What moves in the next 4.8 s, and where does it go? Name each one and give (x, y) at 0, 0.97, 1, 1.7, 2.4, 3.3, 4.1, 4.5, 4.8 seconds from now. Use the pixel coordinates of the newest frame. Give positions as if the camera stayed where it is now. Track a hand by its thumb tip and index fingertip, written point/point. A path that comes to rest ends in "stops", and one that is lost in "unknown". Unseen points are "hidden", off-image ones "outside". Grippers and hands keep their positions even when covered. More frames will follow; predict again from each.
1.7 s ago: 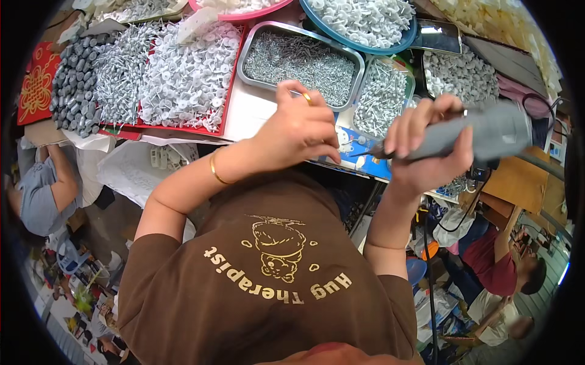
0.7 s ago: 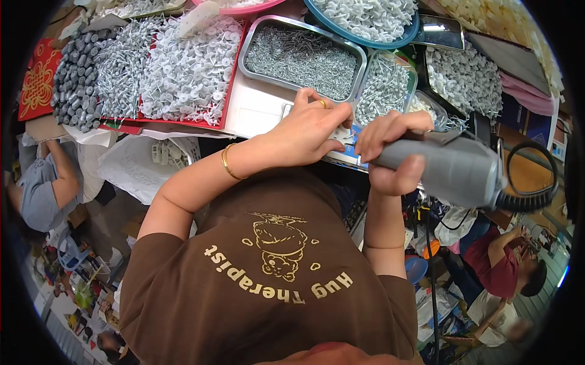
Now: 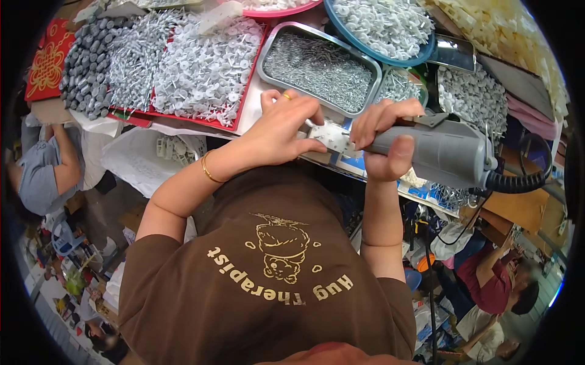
gray electric screwdriver: (431, 152) (383, 169) (401, 182) (497, 116) (480, 111) stops
assembled white plastic gearbox: (329, 137) (312, 138) (317, 135) (332, 141) hidden hidden hidden hidden hidden
white plastic gearbox base: (219, 17) (219, 17) (219, 17) (219, 17) (219, 17) (319, 130) (334, 138) stops
thin metal axle: hidden hidden hidden hidden hidden (416, 120) (341, 149) (333, 154) (332, 156)
left hand: (320, 150)/(320, 125) (316, 149)/(320, 129) (317, 149)/(321, 128) (304, 144)/(320, 119) (177, 65)/(173, 51) (311, 121)/(307, 109) (329, 134)/(327, 133) stops
right hand: (408, 144)/(387, 121) (323, 170)/(337, 134) (343, 176)/(350, 137) (504, 106)/(499, 112) (463, 145)/(466, 140) (420, 125)/(419, 114) (363, 147)/(357, 139) (329, 168)/(334, 163) (397, 120)/(405, 119)

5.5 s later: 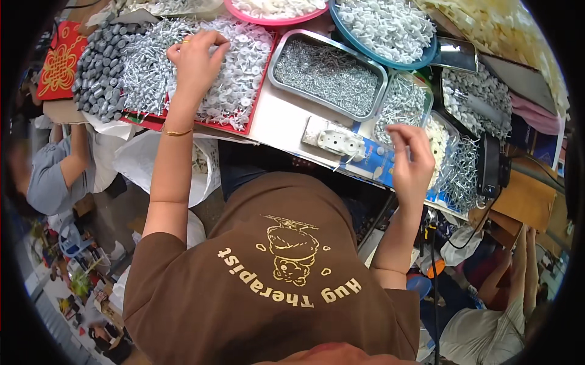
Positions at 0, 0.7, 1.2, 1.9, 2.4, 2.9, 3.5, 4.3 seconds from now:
small white gear on shaft: hidden hidden hidden (423, 54) (431, 59) hidden hidden (346, 105)
left hand: (229, 47)/(224, 44) (212, 38)/(210, 37) (303, 92)/(298, 88) (345, 139)/(341, 137) (353, 144)/(348, 141) (266, 11)/(262, 10) (262, 13)/(256, 10) (316, 97)/(325, 100)
right hand: (392, 133)/(390, 125) (351, 149)/(353, 148) (348, 145)/(354, 143) (417, 49)/(423, 50) (434, 57)/(433, 56) (408, 102)/(411, 96) (387, 112)/(391, 103) (354, 103)/(355, 103)

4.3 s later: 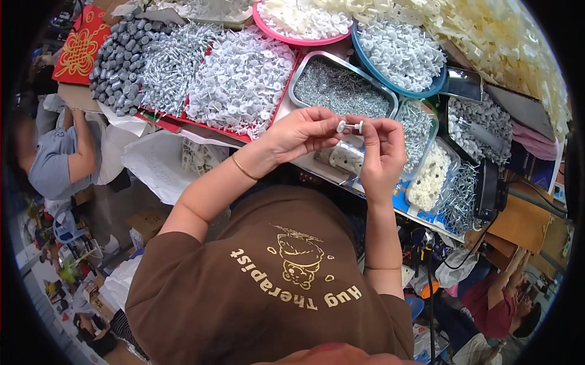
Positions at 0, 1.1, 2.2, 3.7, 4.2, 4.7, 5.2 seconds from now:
white plastic gearbox base: (348, 159) (355, 165) (357, 167) (354, 159) (354, 159) (345, 159) (347, 157)
small white plastic gear: (343, 127) hidden hidden (331, 112) hidden hidden hidden
left hand: (330, 117)/(338, 120) (349, 161)/(343, 154) (349, 164)/(345, 159) (322, 109)/(317, 107) (331, 169)/(334, 162) (340, 165)/(339, 159) (174, 80)/(172, 74)
right hand: (365, 126)/(366, 126) (367, 105)/(372, 105) (365, 117)/(371, 116) (346, 122)/(342, 114) (364, 152)/(368, 144) (350, 162)/(351, 151) (399, 155)/(403, 146)

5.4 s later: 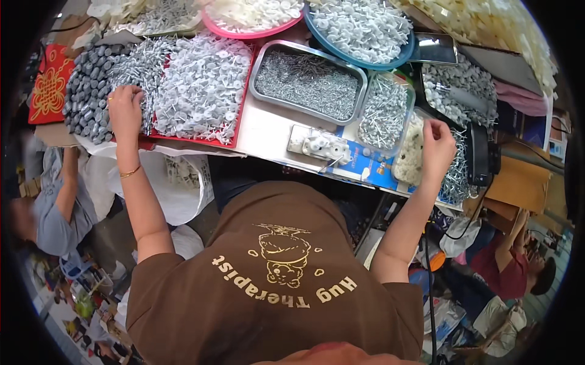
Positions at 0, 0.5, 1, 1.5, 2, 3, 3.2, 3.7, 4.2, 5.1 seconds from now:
white plastic gearbox base: (326, 147) (326, 147) (326, 147) (326, 147) (326, 147) (316, 141) (319, 142) (318, 148) (326, 150) (326, 150)
white perforated gearbox cover: hidden hidden hidden hidden hidden hidden hidden hidden (423, 21) (442, 146)
left hand: (138, 93)/(136, 90) (150, 86)/(152, 83) (294, 137)/(296, 129) (299, 147)/(307, 144) (311, 144)/(314, 141) (305, 147)/(309, 147) (306, 149)/(310, 148) (313, 155)/(306, 136) (106, 109)/(100, 108) (108, 90)/(101, 88)
right hand: (424, 122)/(427, 121) (421, 131)/(426, 129) (331, 156)/(335, 151) (331, 153)/(335, 146) (332, 152)/(335, 145) (331, 152)/(335, 147) (332, 152)/(337, 147) (386, 39)/(401, 27) (431, 31)/(442, 15) (433, 145)/(433, 137)

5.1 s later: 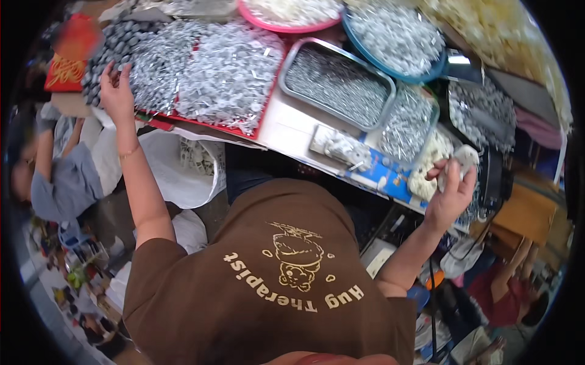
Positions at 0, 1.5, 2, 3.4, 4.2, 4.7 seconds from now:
white plastic gearbox base: (347, 151) (358, 160) (354, 156) (347, 159) stops
white perforated gearbox cover: (460, 163) (404, 168) (377, 149) (349, 151) stops
left hand: (129, 66)/(122, 62) (358, 166)/(373, 149) (355, 167)/(365, 142) (338, 162)/(345, 141) (339, 165)/(351, 137) (332, 164)/(344, 141)
right hand: (451, 161)/(452, 153) (398, 166)/(402, 162) (388, 164)/(391, 155) (358, 167)/(368, 144) stops

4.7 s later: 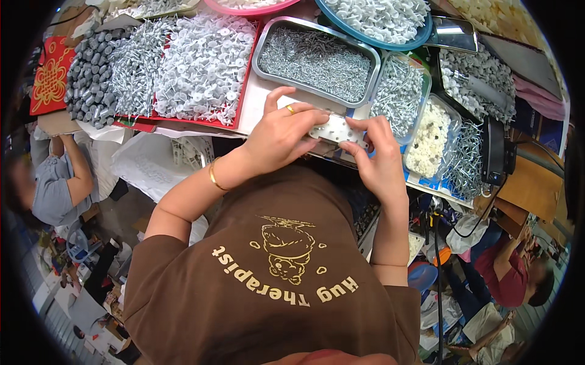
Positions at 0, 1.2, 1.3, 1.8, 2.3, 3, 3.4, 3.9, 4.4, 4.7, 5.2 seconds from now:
left hand: (317, 144)/(326, 119) (324, 136)/(318, 119) (320, 135)/(319, 117) (309, 134)/(321, 119) (309, 134)/(324, 117) (322, 140)/(328, 115) (323, 80)/(320, 76) (318, 108)/(315, 106) (325, 83)/(319, 82) (330, 82)/(327, 79) (323, 77)/(315, 74)
right hand: (345, 145)/(350, 121) (365, 137)/(365, 132) (369, 138)/(369, 131) (425, 153)/(430, 155) (409, 157)/(413, 153) (362, 151)/(361, 145) (349, 83)/(355, 80) (352, 86)/(355, 81) (350, 120)/(353, 117) (353, 87)/(358, 84) (357, 79)/(359, 76)

